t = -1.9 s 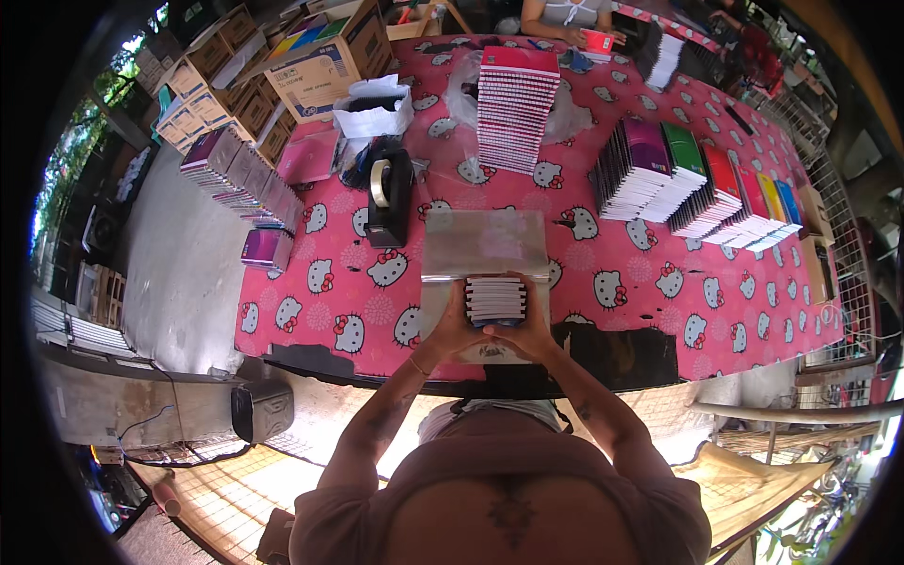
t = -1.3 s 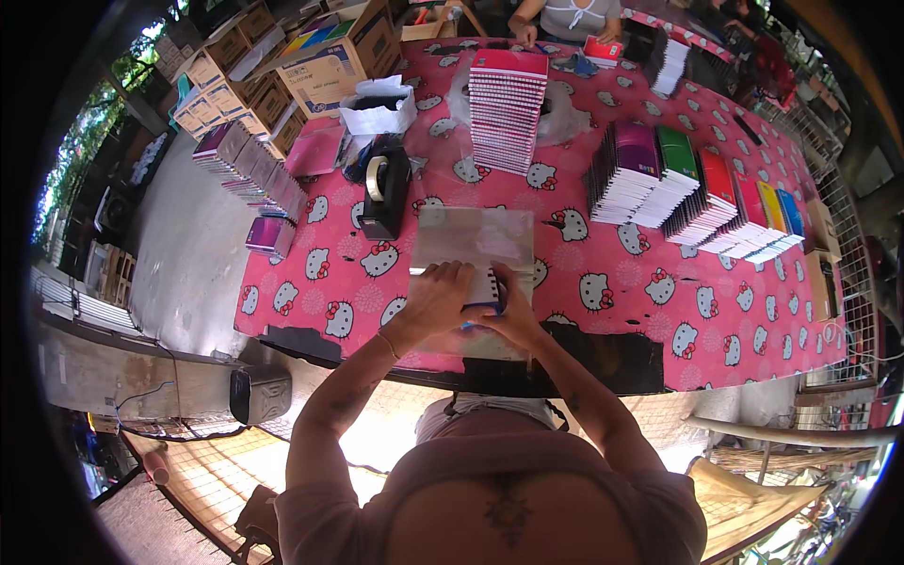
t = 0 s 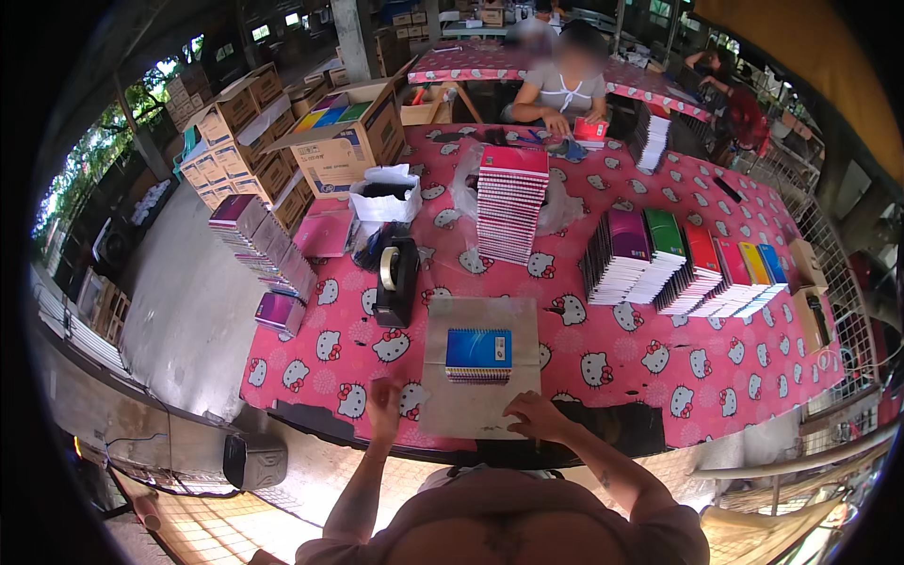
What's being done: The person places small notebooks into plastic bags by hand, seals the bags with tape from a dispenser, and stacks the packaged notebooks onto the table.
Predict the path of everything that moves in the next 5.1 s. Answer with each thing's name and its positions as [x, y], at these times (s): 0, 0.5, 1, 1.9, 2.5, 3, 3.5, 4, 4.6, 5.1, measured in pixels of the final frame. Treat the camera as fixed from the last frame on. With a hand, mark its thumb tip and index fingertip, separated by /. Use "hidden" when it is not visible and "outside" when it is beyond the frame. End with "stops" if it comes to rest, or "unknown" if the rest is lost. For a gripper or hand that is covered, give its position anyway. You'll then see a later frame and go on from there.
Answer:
clear plastic wrapper: [480, 366] [480, 365] [478, 364] [474, 355] [480, 352] stops
left hand: [410, 385]/[405, 380] [445, 421]/[445, 416] [444, 418]/[441, 413] [427, 349]/[429, 351] [478, 311]/[474, 309] [479, 305]/[478, 298] stops
right hand: [512, 426]/[508, 413] [510, 425]/[508, 419] [501, 415]/[502, 405] [496, 379]/[497, 356] [468, 390]/[463, 364] [472, 390]/[465, 363] [472, 390]/[464, 363] [471, 388]/[464, 362] [465, 401]/[461, 362] unknown

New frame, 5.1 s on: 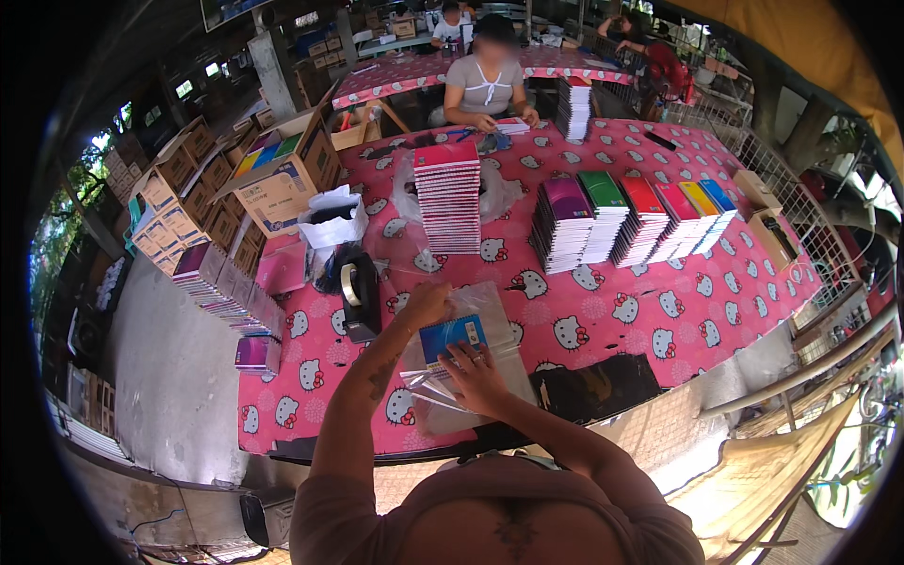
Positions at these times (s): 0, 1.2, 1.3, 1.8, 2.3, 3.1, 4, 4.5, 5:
left hand: [449, 302]/[450, 297] [458, 334]/[456, 331] [453, 331]/[453, 325] [458, 342]/[460, 339] [462, 356]/[462, 332] [366, 318]/[354, 307] [451, 341]/[440, 346] [470, 397]/[460, 384] [436, 360]/[431, 338]

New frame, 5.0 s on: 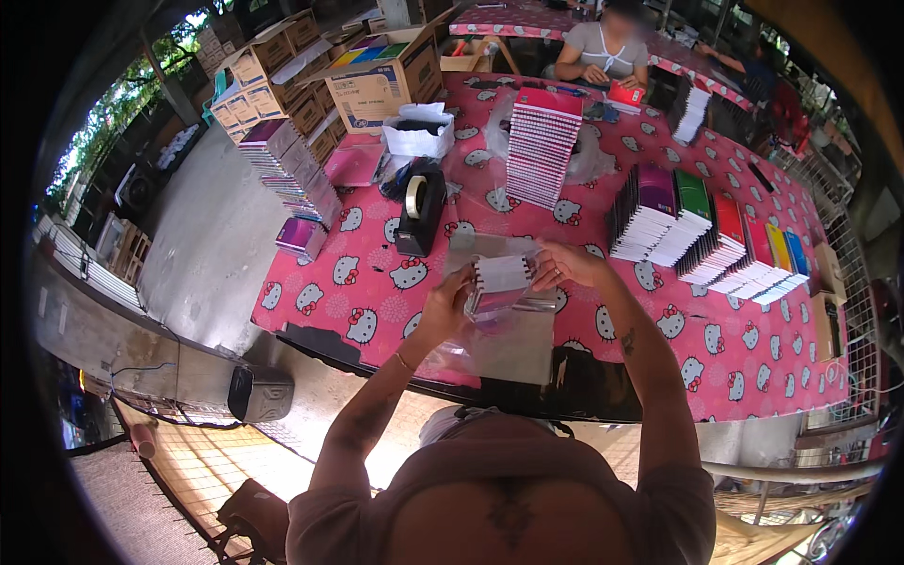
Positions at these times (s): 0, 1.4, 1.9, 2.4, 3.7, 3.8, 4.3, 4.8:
bundle of small spiral notebooks: [500, 281] [478, 277] [494, 293] [500, 284] [496, 286] [490, 293] stops
clear plastic wrapper: [497, 288] [477, 280] [494, 293] [497, 283] [495, 290] [489, 297] stops
left hand: [470, 298]/[473, 274] [465, 268]/[473, 253] [494, 271]/[503, 268] [496, 267]/[485, 226] [484, 289]/[490, 250] [480, 307]/[488, 248] [479, 304]/[488, 259] [483, 288]/[484, 277]
right hand: [530, 250]/[520, 266] [463, 292]/[468, 270] [499, 323]/[497, 289] [501, 301]/[499, 274] [497, 305]/[503, 277] [493, 313]/[499, 288] [487, 298]/[496, 285] [500, 298]/[503, 285]

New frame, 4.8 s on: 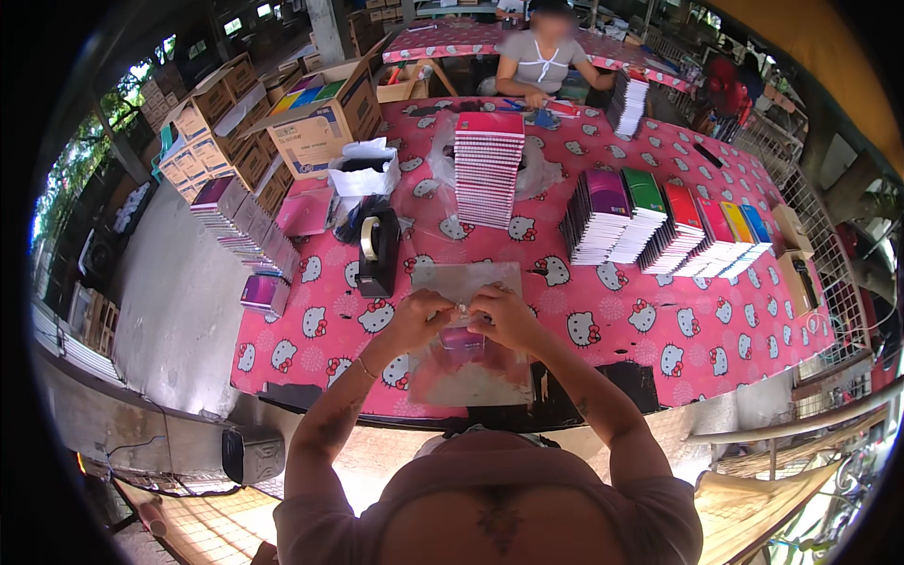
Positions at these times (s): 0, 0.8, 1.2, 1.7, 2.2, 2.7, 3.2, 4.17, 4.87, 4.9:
bundle of small spiral notebooks: [462, 325] [460, 319] [460, 320] [459, 319] [469, 320] [467, 319] [483, 329] [480, 338] [466, 342] [467, 342]
clear plastic wrapper: [462, 328] [460, 322] [461, 323] [459, 322] [469, 322] [466, 325] [483, 329] [477, 338] [463, 342] [465, 342]
left hand: [454, 319]/[454, 309] [372, 266]/[362, 265] [360, 289]/[359, 289] [352, 292]/[352, 295] [469, 295]/[466, 290] [490, 334]/[479, 286] [460, 338]/[440, 303] [371, 270]/[371, 268] [446, 327]/[457, 317] [445, 325]/[455, 316]
right hand: [474, 326]/[474, 313] [473, 307]/[481, 280] [472, 309]/[480, 280] [468, 308]/[478, 277] [477, 310]/[489, 276] [483, 371]/[483, 364] [490, 344]/[491, 308] [464, 348]/[468, 314] [465, 349]/[465, 318] [475, 345]/[479, 313]

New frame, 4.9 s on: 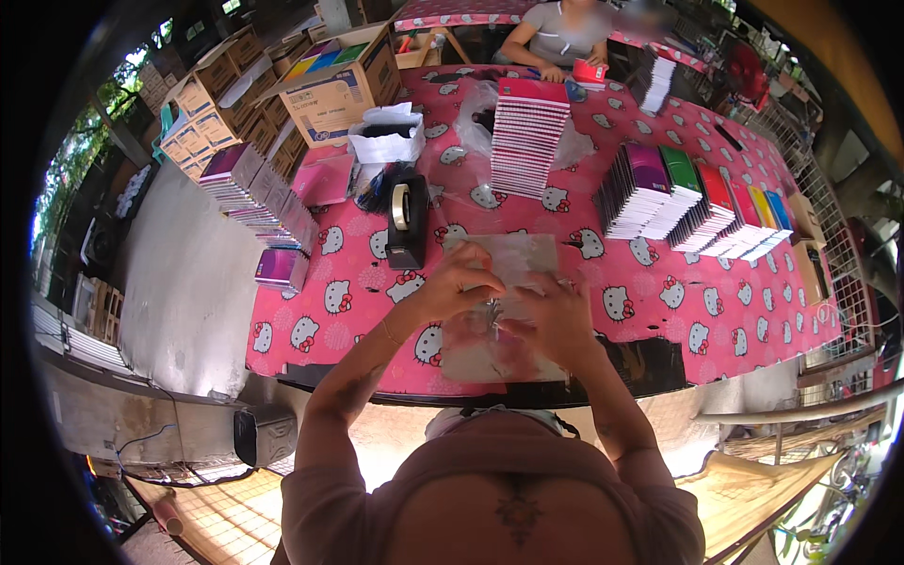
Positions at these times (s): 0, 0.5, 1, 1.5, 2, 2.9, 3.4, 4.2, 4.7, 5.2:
bundle of small spiral notebooks: [511, 316] [515, 306] [514, 301] [511, 306] [515, 300] [515, 314] [512, 336] [507, 335] [507, 323] [512, 323]
clear plastic wrapper: [508, 316] [515, 303] [511, 298] [511, 303] [515, 297] [515, 314] [512, 336] [507, 335] [507, 323] [512, 323]
left hand: [487, 298]/[498, 289] [514, 291]/[525, 286] [485, 287]/[493, 279] [508, 291]/[517, 287] [514, 308]/[521, 272] [507, 312]/[508, 281] [506, 351]/[513, 314] [500, 327]/[504, 315] [453, 276]/[441, 258] [393, 248]/[394, 247]
right hand: [520, 320]/[525, 286] [529, 333]/[523, 301] [539, 303]/[526, 292] [512, 303]/[508, 283] [521, 282]/[517, 254] [524, 326]/[515, 277] [522, 332]/[515, 317] [519, 330]/[517, 314] [516, 314]/[516, 293] [517, 310]/[518, 291]

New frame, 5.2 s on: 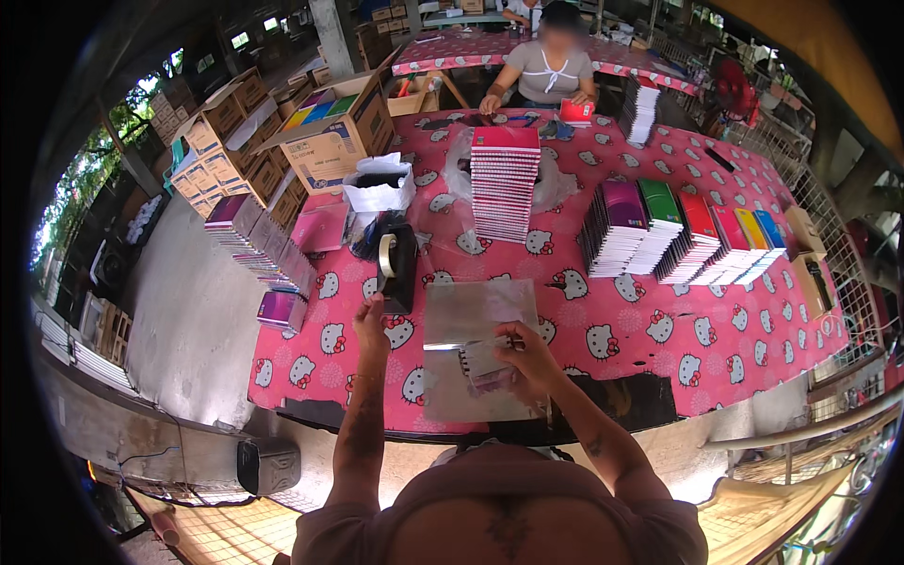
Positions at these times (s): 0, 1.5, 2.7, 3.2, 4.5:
bundle of small spiral notebooks: [487, 366] [395, 358] [268, 307] stops
clear plastic wrapper: [487, 366] [395, 358] [268, 307] stops
left hand: [378, 297]/[379, 295] [395, 378]/[368, 352] [508, 304]/[511, 278] [610, 224]/[616, 212] [419, 367]/[416, 354]
right hand: [493, 353]/[494, 335] [520, 373]/[517, 366] [496, 386]/[500, 362] [476, 402]/[486, 366] [483, 409]/[476, 388]

